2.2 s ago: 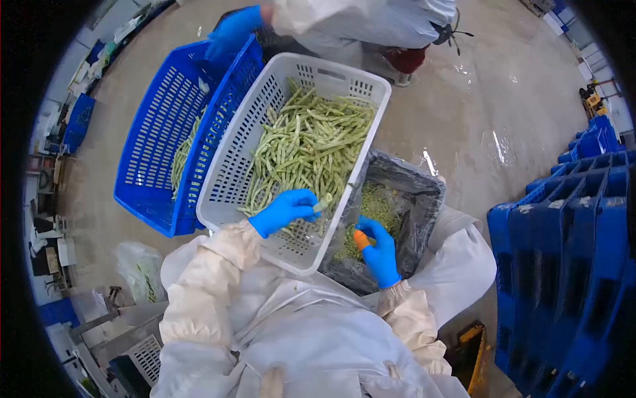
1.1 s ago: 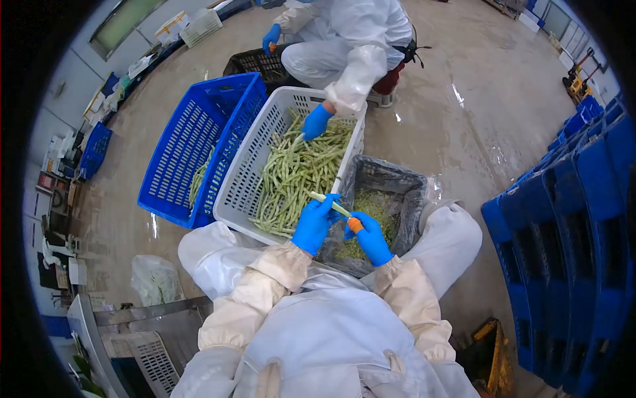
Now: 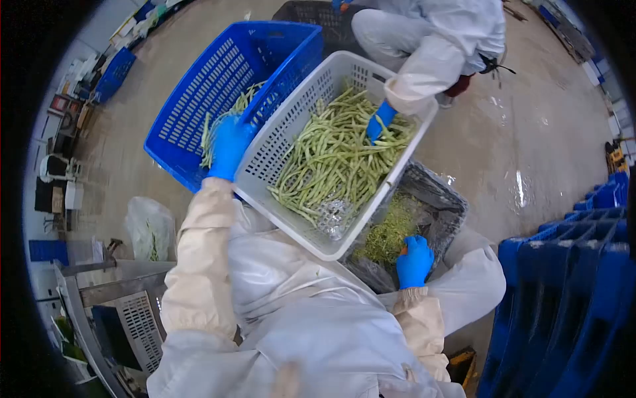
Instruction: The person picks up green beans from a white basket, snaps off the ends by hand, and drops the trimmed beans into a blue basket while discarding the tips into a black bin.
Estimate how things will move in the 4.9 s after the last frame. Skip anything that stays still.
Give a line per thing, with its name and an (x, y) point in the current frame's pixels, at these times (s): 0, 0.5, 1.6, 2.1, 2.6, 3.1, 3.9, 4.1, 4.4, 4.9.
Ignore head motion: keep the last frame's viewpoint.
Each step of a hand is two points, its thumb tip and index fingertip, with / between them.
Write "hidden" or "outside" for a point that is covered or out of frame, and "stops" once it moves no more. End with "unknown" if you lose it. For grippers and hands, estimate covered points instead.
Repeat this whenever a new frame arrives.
long green bean: hidden hidden (361, 196) (396, 217) (376, 255) (348, 241) (398, 212) (404, 201) (403, 222) (218, 109)
left hand: (252, 131)/(244, 123) (351, 215)/(347, 216) (364, 209)/(362, 212) (385, 228)/(387, 225) (361, 256)/(363, 261) (341, 243)/(344, 246) (395, 224)/(401, 225) (401, 211)/(413, 210) (395, 228)/(403, 229) (246, 114)/(245, 112)
right hand: (404, 250)/(405, 245) (382, 243)/(385, 237) (373, 254)/(374, 246) (374, 268)/(373, 263) (433, 249)/(437, 236) (401, 259)/(400, 249) (405, 248)/(404, 248) (406, 254)/(411, 249) (397, 250)/(395, 240) (384, 250)/(389, 251)

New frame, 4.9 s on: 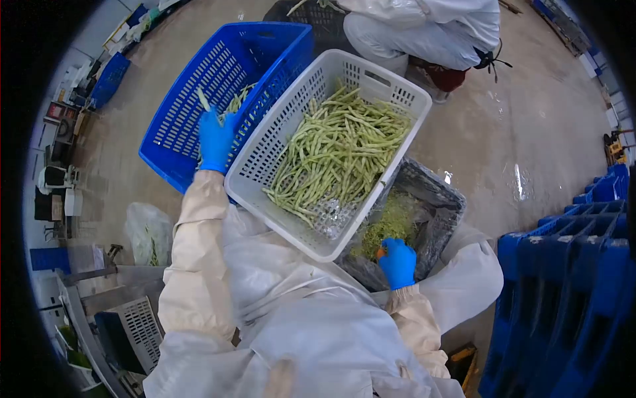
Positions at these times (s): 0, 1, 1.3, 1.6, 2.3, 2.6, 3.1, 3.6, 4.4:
green bean: hidden hidden hidden hidden hidden (349, 211) (347, 220) (380, 236) (356, 210)
left hand: (237, 118)/(236, 116) (331, 211)/(328, 208) (336, 218)/(336, 215) (326, 236)/(324, 232) (333, 203)/(333, 198) (362, 219)/(369, 209) (371, 245)/(380, 242) (391, 234)/(394, 232) (331, 168)/(347, 160)
right hand: (379, 251)/(385, 251) (365, 250)/(371, 251) (366, 251)/(372, 252) (366, 250)/(371, 252) (376, 240)/(378, 235) (388, 235)/(389, 222) (389, 254)/(384, 246) (414, 250)/(408, 245) (389, 261)/(388, 246)

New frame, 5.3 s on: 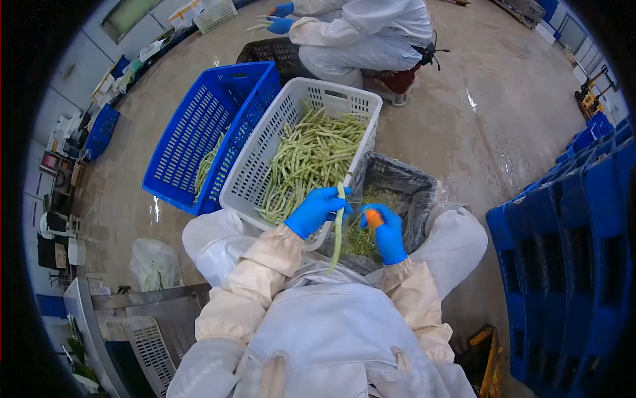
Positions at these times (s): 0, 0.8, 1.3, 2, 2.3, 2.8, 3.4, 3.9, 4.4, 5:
green bean: (339, 225) (289, 176) hidden hidden hidden hidden hidden hidden hidden hidden
green bean: hidden hidden hidden (281, 189) (304, 188) (312, 198) (341, 194) (275, 164) (336, 197) (331, 201)
left hand: (339, 198)/(345, 190) (280, 154)/(290, 148) (298, 195)/(296, 197) (293, 190)/(287, 189) (308, 193)/(310, 186) (318, 207)/(324, 198) (335, 182)/(341, 179) (289, 159)/(291, 153) (342, 195)/(344, 192) (323, 176)/(332, 167)
right hand: (374, 214)/(369, 210) (351, 230)/(348, 224) (349, 220)/(351, 216) (349, 217)/(351, 214) (352, 209)/(350, 203) (358, 221)/(352, 222) (370, 214)/(361, 216) (400, 205)/(394, 203) (390, 212)/(382, 212) (362, 217)/(360, 207)

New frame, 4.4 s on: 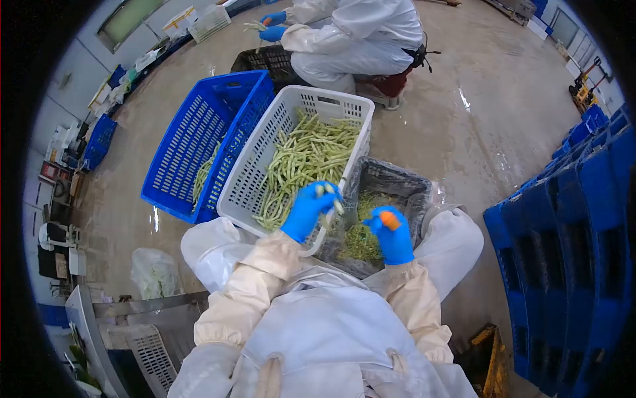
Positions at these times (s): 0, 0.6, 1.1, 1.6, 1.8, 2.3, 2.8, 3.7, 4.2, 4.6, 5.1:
green bean: (329, 202) (324, 206) (323, 206) (334, 208) (337, 211) (326, 233) (311, 216) (186, 138) hidden hidden hidden
left hand: (335, 200)/(337, 197) (316, 182)/(324, 173) (324, 182)/(331, 176) (349, 194)/(355, 198) (344, 201)/(351, 208) (333, 220)/(340, 220) (315, 201)/(319, 200) (200, 135)/(194, 129) (301, 195)/(298, 193) (303, 188)/(296, 186) (293, 184)/(290, 181)
right hand: (383, 215)/(375, 216) (356, 221)/(354, 211) (344, 237)/(343, 232) (336, 237)/(335, 234) (358, 217)/(353, 216) (394, 204)/(388, 200) (349, 224)/(350, 215) (373, 228)/(378, 223) (353, 231)/(354, 226) (348, 229)/(350, 227) (344, 234)/(347, 232)

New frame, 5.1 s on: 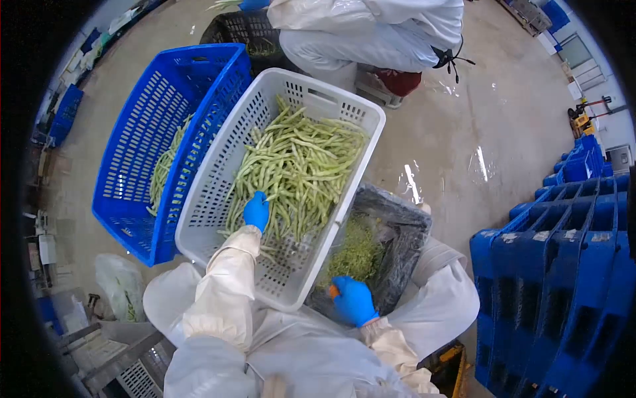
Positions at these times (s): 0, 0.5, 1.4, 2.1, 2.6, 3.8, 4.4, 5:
green bean: hidden (301, 250) (313, 263) (305, 260) (119, 190) hidden hidden hidden
curved green bean: hidden hidden hidden hidden hidden (319, 263) (332, 301) (269, 287)
left hand: (267, 202)/(263, 197) (299, 262)/(301, 251) (314, 275)/(317, 262) (304, 268)/(307, 262) (206, 188)/(211, 189) (329, 269)/(334, 261) (348, 304)/(352, 299) (227, 248)/(236, 240)
right hand: (333, 289)/(337, 286) (361, 284)/(365, 265) (340, 306)/(333, 299) (317, 320)/(312, 316) (361, 277)/(367, 274) (353, 281)/(349, 269) (370, 305)/(360, 303) (419, 288)/(410, 285)

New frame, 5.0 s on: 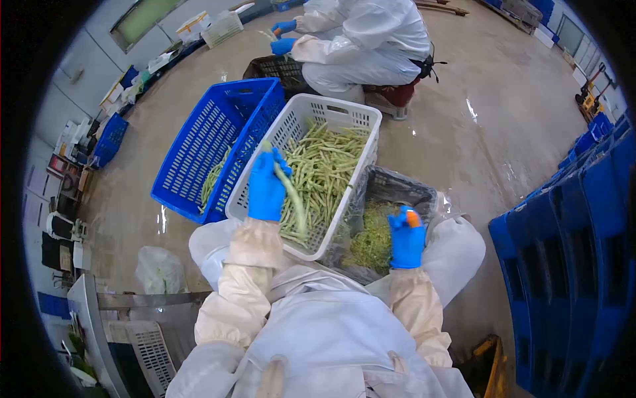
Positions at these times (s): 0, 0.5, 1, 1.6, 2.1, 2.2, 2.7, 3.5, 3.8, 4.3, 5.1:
curved green bean: (290, 189) (317, 184) (320, 195) (329, 230) (242, 185) (200, 164) hidden hidden hidden hidden hidden
green bean: hidden hidden hidden hidden hidden hidden hidden (301, 190) (317, 213) (313, 215) (331, 225)
left hand: (268, 155)/(273, 152) (299, 150)/(304, 148) (276, 169)/(296, 168) (333, 237)/(335, 232) (243, 171)/(245, 169) (198, 149)/(197, 144) (302, 219)/(299, 219) (307, 193)/(307, 191) (325, 223)/(329, 213) (320, 225)/(327, 219) (343, 226)/(347, 219)
right hand: (410, 212)/(403, 211) (342, 235)/(332, 233) (356, 229)/(352, 227) (355, 229)/(351, 228) (376, 223)/(377, 218) (385, 222)/(387, 215) (352, 237)/(359, 230) (355, 221)/(357, 215) (356, 229)/(350, 224) (354, 236)/(348, 236) (360, 227)/(353, 226)

